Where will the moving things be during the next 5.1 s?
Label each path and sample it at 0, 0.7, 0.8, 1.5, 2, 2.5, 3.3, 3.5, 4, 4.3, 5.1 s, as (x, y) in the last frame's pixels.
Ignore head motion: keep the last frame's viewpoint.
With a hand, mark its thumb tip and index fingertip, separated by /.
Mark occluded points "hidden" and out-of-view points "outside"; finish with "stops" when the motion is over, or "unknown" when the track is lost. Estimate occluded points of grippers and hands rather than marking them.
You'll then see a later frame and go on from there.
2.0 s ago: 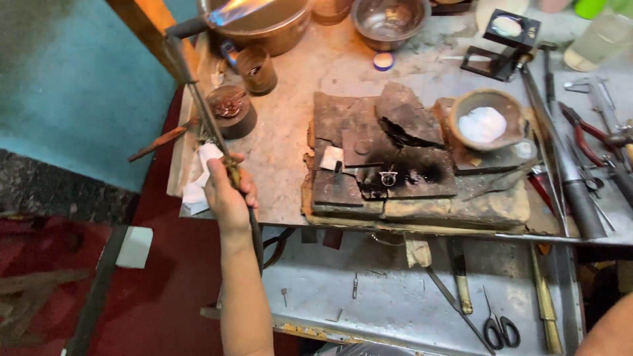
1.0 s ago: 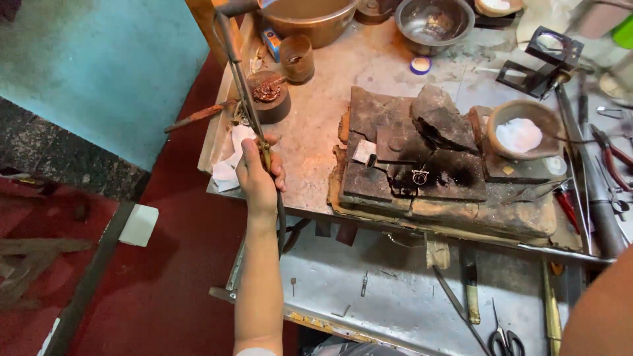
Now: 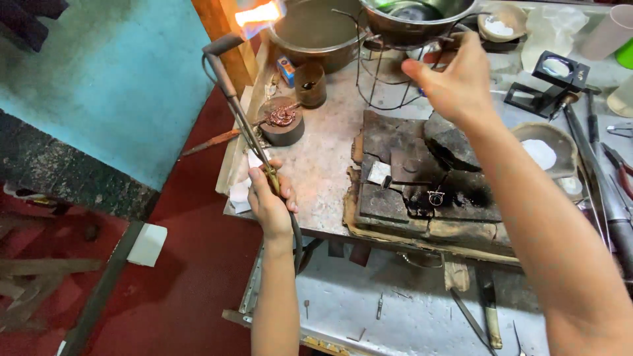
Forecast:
gas torch with hose: (250, 136) (248, 133) (247, 132) (247, 133) (247, 136) (247, 134) (249, 133) (249, 132) (23, 329) (106, 253) (196, 179)
steel bowl of green liquid with wire stand: (410, 25) (398, 26) (398, 26) (400, 32) (400, 32) (399, 39) (407, 50) stops
left hand: (253, 170)/(284, 164) (251, 170)/(283, 165) (251, 170)/(283, 164) (251, 171)/(283, 165) (251, 171)/(282, 165) (251, 171)/(282, 165) (254, 170)/(285, 165) (252, 171)/(283, 166) outside/(92, 332) (124, 311)/(170, 283) (206, 226)/(244, 214)
right hand: (407, 64)/(443, 41) (397, 65)/(428, 56) (397, 67)/(427, 53) (398, 72)/(430, 60) (399, 73)/(430, 54) (402, 82)/(433, 53) (420, 95)/(428, 72) (457, 89)/(467, 57) (544, 166)/(549, 147) (404, 184)/(408, 186) (320, 94)/(315, 92)

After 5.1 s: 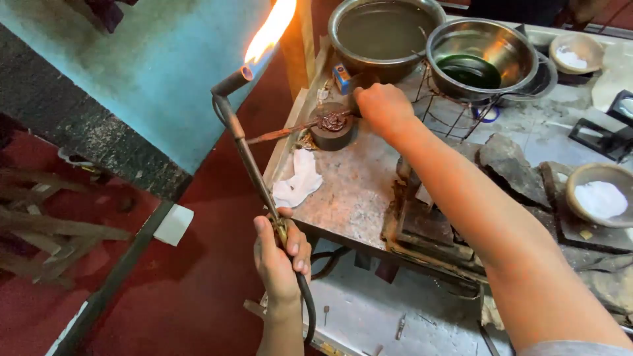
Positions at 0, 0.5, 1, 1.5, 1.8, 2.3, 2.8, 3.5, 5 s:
gas torch with hose: (253, 173) (272, 178) (343, 183) (356, 174) (360, 174) (357, 171) (361, 176) (378, 186) (385, 162)
stained brown cup: (362, 91) (391, 102) outside outside outside outside outside stops
left hand: (256, 220)/(292, 213) (274, 223)/(307, 218) (336, 225)/(364, 224) (347, 215)/(371, 214) (350, 211)/(373, 211) (349, 211)/(371, 209) (352, 207)/(374, 206) (360, 198)/(384, 205) (381, 208)/(377, 187)
right hand: (372, 105)/(368, 102) (415, 123)/(407, 124) outside outside outside outside (614, 282)/(579, 264) (382, 306)/(365, 312) (537, 353)/(537, 343)

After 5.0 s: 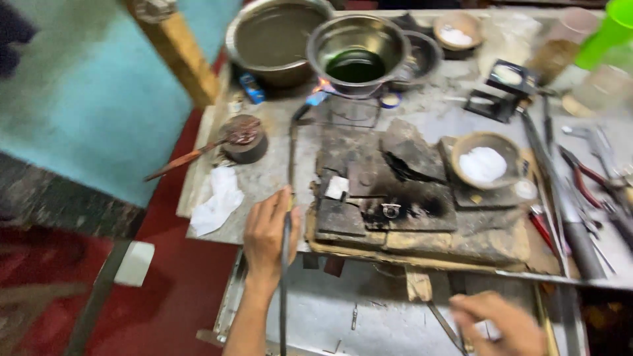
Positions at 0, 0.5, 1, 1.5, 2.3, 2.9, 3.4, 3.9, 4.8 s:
long metal tweezers: (547, 213) (547, 213) (544, 237) (539, 270) (470, 240) (483, 212) (377, 41) (428, 36) (451, 11)
small silver ring: (391, 210) (391, 210) (391, 210) (391, 210) (395, 209) (402, 188) (345, 65) stops
right hand: (456, 310)/(454, 300) (555, 256)/(576, 265) unknown

